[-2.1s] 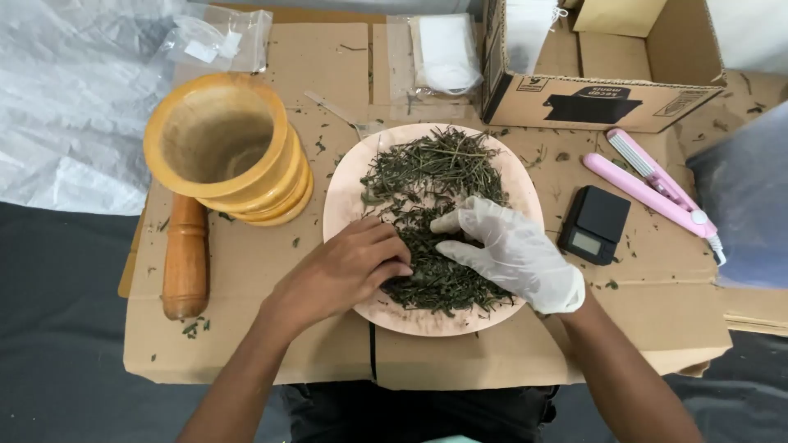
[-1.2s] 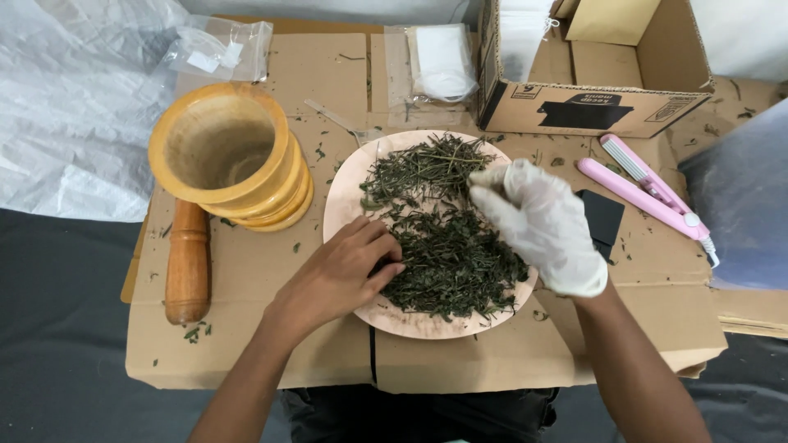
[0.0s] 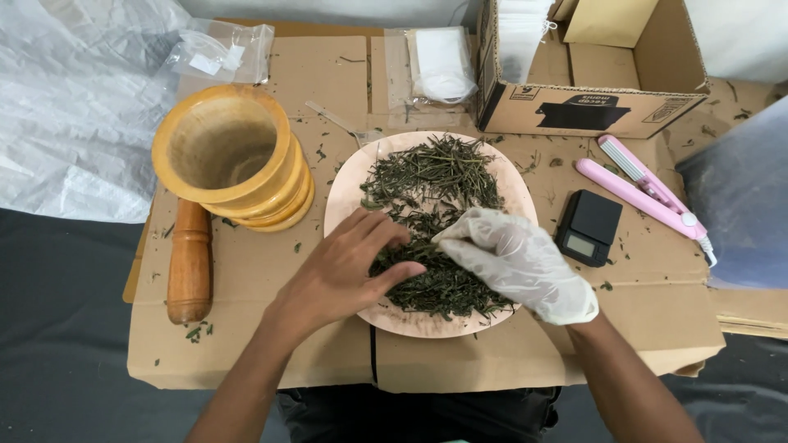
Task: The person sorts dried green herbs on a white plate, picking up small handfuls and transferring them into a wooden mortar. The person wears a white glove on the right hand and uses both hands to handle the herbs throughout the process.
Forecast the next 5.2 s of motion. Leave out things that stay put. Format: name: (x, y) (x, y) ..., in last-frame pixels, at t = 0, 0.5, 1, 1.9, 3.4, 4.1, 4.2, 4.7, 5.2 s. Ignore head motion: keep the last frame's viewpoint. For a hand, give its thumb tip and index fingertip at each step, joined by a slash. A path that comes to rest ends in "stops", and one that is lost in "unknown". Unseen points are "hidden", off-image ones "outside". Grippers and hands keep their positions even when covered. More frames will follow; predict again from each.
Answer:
pile of dried green herb leaves: (441, 276) (442, 272) (442, 261) (432, 271) (432, 269) (441, 273) (444, 273) (454, 275) (459, 274)
left hand: (421, 268)/(405, 251) (420, 267)/(407, 268) (393, 246)/(379, 244) (402, 227)/(398, 224) (399, 221)/(394, 221) (426, 240)/(416, 239) (429, 241)/(419, 238) (446, 250)/(436, 244) (450, 242)/(443, 245)
right hand: (447, 245)/(439, 240) (456, 246)/(448, 244) (444, 182)/(445, 193) (423, 233)/(420, 214) (424, 234)/(419, 228) (440, 234)/(436, 236) (448, 233)/(445, 226) (443, 225)/(437, 219) (448, 220)/(440, 212)

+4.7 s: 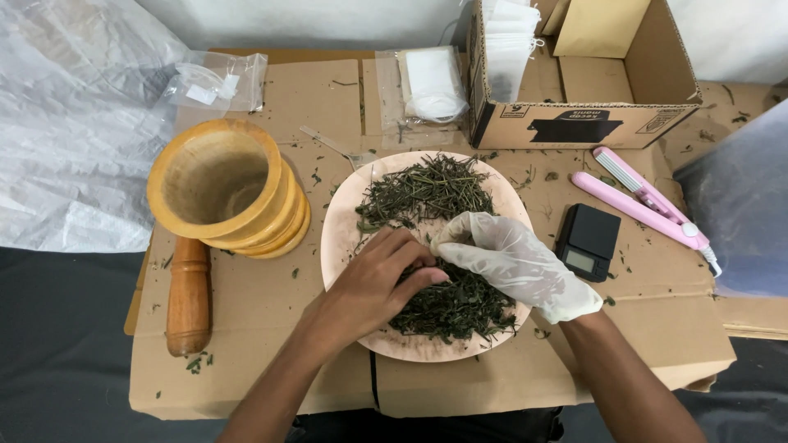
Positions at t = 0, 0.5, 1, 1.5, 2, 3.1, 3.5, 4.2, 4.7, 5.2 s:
left hand: (442, 276)/(432, 268) (446, 267)/(440, 269) (424, 249)/(421, 254) (434, 238)/(434, 247) (404, 261)/(401, 260) (423, 255)/(425, 255) (427, 260)/(430, 261) (417, 254)/(421, 259) (422, 258)/(425, 262) (419, 265)/(419, 272)
right hand: (438, 250)/(432, 243) (442, 246)/(435, 237) (460, 287)/(451, 275) (440, 266)/(432, 251) (456, 185)/(460, 170) (420, 269)/(416, 241) (427, 271)/(426, 254) (434, 264)/(430, 238) (441, 263)/(435, 243) (463, 246)/(460, 233)

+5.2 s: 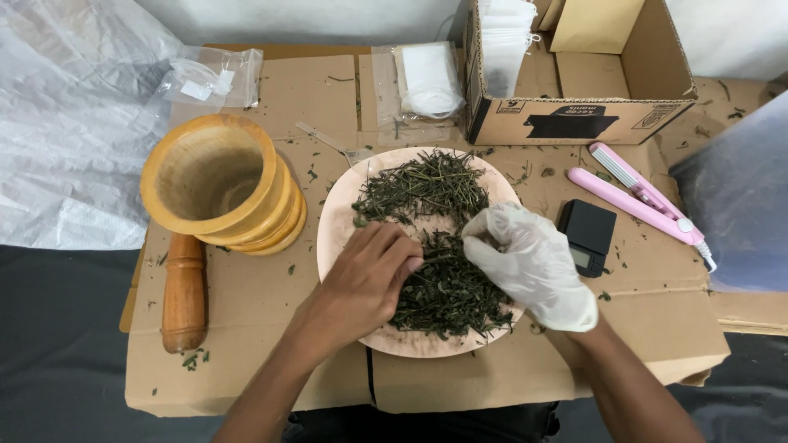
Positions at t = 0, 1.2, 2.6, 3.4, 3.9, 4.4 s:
left hand: (416, 261)/(416, 268) (404, 256)/(405, 256) (411, 254)/(416, 254) (412, 244)/(416, 243) (421, 242)/(421, 230) (419, 250)/(416, 248)
right hand: (459, 242)/(456, 229) (440, 250)/(434, 232) (436, 258)/(436, 227) (464, 264)/(444, 249) (469, 213)/(462, 211) (457, 256)/(453, 245)

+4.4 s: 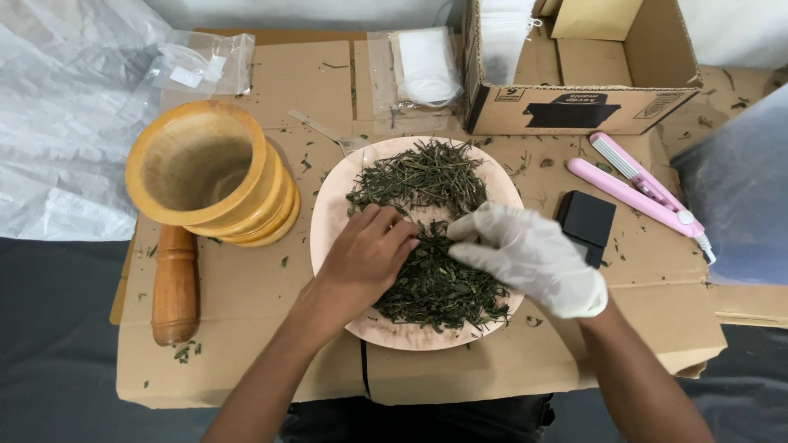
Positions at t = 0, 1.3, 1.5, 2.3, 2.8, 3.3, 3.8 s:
left hand: (415, 242)/(412, 240) (428, 251)/(428, 247) (440, 264)/(439, 244) (430, 253)/(431, 254) (414, 253)/(420, 246) (436, 263)/(441, 260) (422, 253)/(412, 254)
right hand: (453, 248)/(449, 237) (445, 255)/(444, 245) (453, 245)/(449, 240) (448, 255)/(444, 254) (465, 253)/(462, 245) (456, 261)/(452, 251) (460, 262)/(452, 261)

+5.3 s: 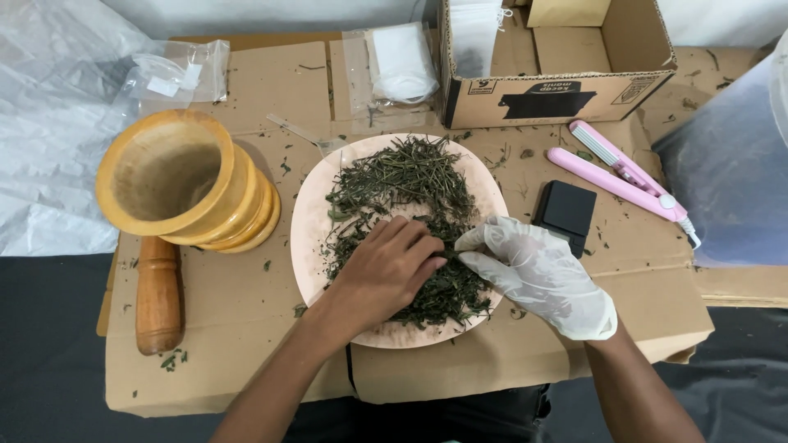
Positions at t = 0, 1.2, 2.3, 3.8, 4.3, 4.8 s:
left hand: (439, 260)/(435, 255) (433, 259)/(427, 257) (420, 253)/(423, 251) (427, 257)/(425, 252) (416, 260)/(418, 250) (418, 246)/(418, 240)
right hand: (462, 267)/(459, 248) (456, 261)/(453, 240) (449, 276)/(448, 244) (444, 260)/(440, 229) (441, 255)/(443, 242) (435, 252)/(435, 242)

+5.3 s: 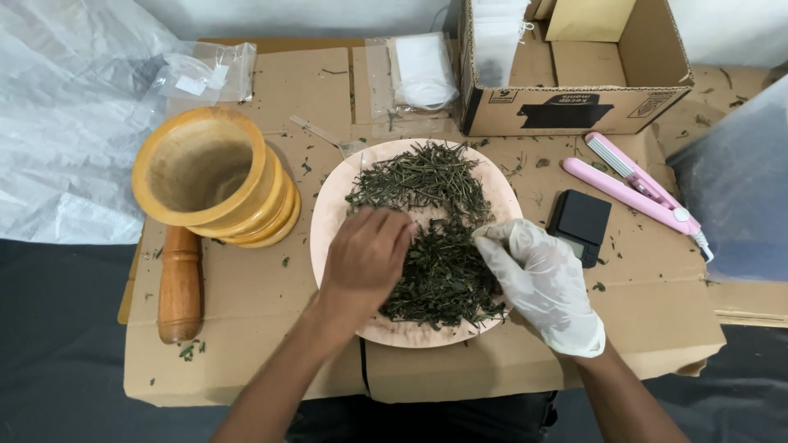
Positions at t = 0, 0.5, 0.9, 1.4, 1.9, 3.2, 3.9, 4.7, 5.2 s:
pile of dried green herb leaves: (441, 278) (442, 278) (443, 287) (459, 278) (454, 286) (448, 279) (446, 286) (434, 285) (439, 288)
left hand: (415, 227)/(408, 228) (409, 256)/(405, 252) (437, 250)/(441, 245) (438, 267)/(439, 269) (450, 249)/(449, 249) (425, 243)/(422, 241) (432, 240)/(429, 243) (422, 232)/(417, 232) (423, 245)/(426, 247)
right hand: (472, 245)/(474, 241) (485, 238)/(485, 230) (466, 242)/(462, 244) (490, 213)/(487, 214) (457, 238)/(458, 238) (476, 240)/(473, 229) (467, 266)/(460, 258) (451, 261)/(456, 232) (445, 268)/(443, 257)

